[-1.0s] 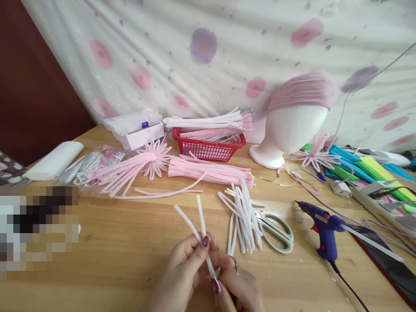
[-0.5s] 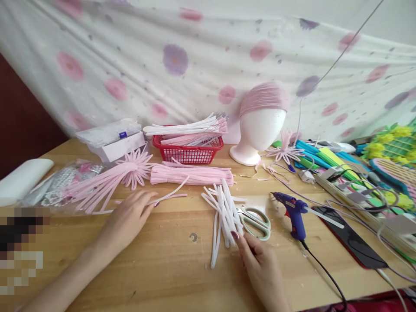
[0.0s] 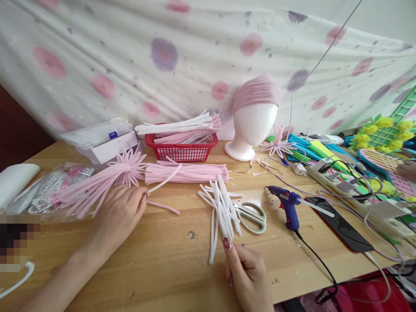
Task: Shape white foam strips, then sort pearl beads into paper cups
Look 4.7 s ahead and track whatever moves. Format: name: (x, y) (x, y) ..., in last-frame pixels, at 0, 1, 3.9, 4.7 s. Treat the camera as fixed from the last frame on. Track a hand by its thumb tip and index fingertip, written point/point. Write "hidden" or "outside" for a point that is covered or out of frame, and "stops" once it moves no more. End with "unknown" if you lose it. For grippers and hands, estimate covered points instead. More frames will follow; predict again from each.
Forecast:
single white strip: (147, 192) (205, 247) (195, 266) (186, 261)
left hand: (145, 196)/(149, 196) (136, 246)/(132, 236) (194, 244)/(202, 247) (170, 225)/(172, 231)
right hand: (225, 241)/(232, 280) (248, 228)/(242, 243) (196, 257)/(186, 252) (196, 253)/(185, 292)

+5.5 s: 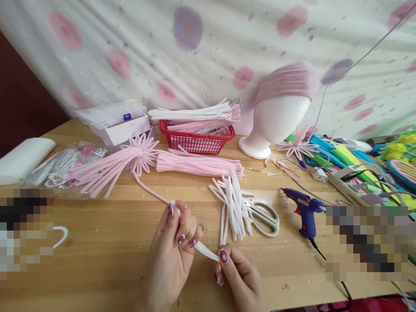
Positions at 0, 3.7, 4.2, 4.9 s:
single white strip: (195, 243) (198, 254) (173, 225) (207, 242)
left hand: (179, 205)/(186, 209) (189, 209)/(190, 213) (178, 202)/(178, 221) (215, 218)/(220, 218)

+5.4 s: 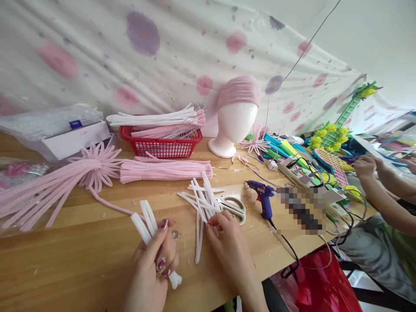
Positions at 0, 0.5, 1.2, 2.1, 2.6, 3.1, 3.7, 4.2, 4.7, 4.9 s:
single white strip: (153, 248) (167, 244) hidden hidden hidden hidden hidden hidden hidden hidden
bunch of short folded white strips: (204, 205) (204, 205) (161, 245) (163, 245) (152, 248) (143, 248) (158, 249) (164, 249) (161, 252) (166, 249)
left hand: (175, 222)/(170, 227) (189, 230)/(180, 223) (178, 219)/(176, 228) (181, 226)/(171, 230) (167, 220)/(162, 244) (169, 222)/(163, 241) (170, 229)/(169, 231) (182, 230)/(174, 226) (176, 228)/(170, 242) (180, 230)/(177, 222)
right hand: (211, 225)/(209, 231) (210, 223)/(209, 225) (218, 217)/(214, 221) (182, 262)/(181, 267) (214, 226)/(215, 235) (188, 246)/(187, 265) (185, 243)/(184, 250) (195, 237)/(197, 249) (207, 233)/(208, 240) (196, 246)/(198, 255)

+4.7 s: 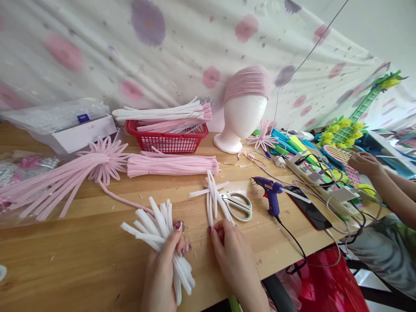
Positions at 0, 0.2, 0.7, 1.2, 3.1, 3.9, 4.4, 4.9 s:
bunch of short folded white strips: (169, 245) (173, 243) (162, 245) (160, 250) hidden (230, 195) stops
left hand: (184, 223)/(178, 236) (187, 225)/(184, 217) (181, 221)/(175, 228) (190, 240)/(170, 268) unknown
right hand: (213, 228)/(214, 235) (203, 241)/(205, 250) (206, 230)/(202, 229) (193, 226)/(184, 227) (218, 211)/(215, 216) (247, 218)/(222, 217) (248, 206)/(228, 199) (189, 220)/(189, 216)

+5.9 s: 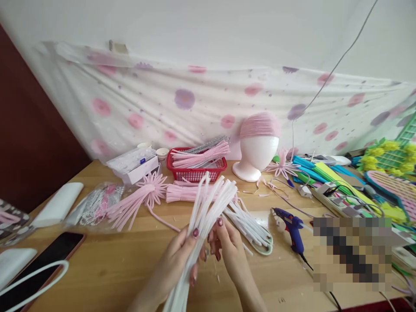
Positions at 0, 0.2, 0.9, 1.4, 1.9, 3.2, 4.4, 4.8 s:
bundle of long white strips: (198, 238) (198, 248) (208, 238) (207, 245) (209, 243) (206, 243) (201, 249) (199, 253)
left hand: (201, 226)/(202, 235) (199, 237)/(206, 238) (201, 239)/(203, 232) (189, 221)/(191, 221) (173, 209)/(172, 208) (187, 209)/(184, 222) (191, 215)/(185, 218) (202, 223)/(200, 229)
right hand: (216, 218)/(210, 234) (208, 222)/(207, 235) (202, 221)/(197, 228) (195, 224)/(190, 233) (197, 221)/(197, 237) (197, 218)/(197, 230) (191, 229)/(191, 242) (188, 239)/(188, 249)

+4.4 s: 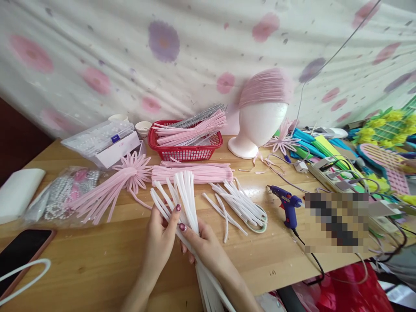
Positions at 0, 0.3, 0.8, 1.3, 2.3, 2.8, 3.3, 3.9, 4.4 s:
bundle of long white strips: (193, 238) (191, 242) (166, 236) (193, 230) (193, 235) (193, 237) (195, 238) (194, 238) (190, 240)
left hand: (180, 206)/(174, 207) (193, 214)/(192, 217) (178, 208)/(173, 217) unknown
right hand: (180, 222)/(181, 233) (178, 232)/(179, 241) (245, 205)/(252, 195) (176, 232)/(179, 234) (175, 228)/(182, 236) (182, 222)/(179, 233) (179, 227)/(178, 233) (183, 222)/(182, 233) (188, 221)/(181, 227)

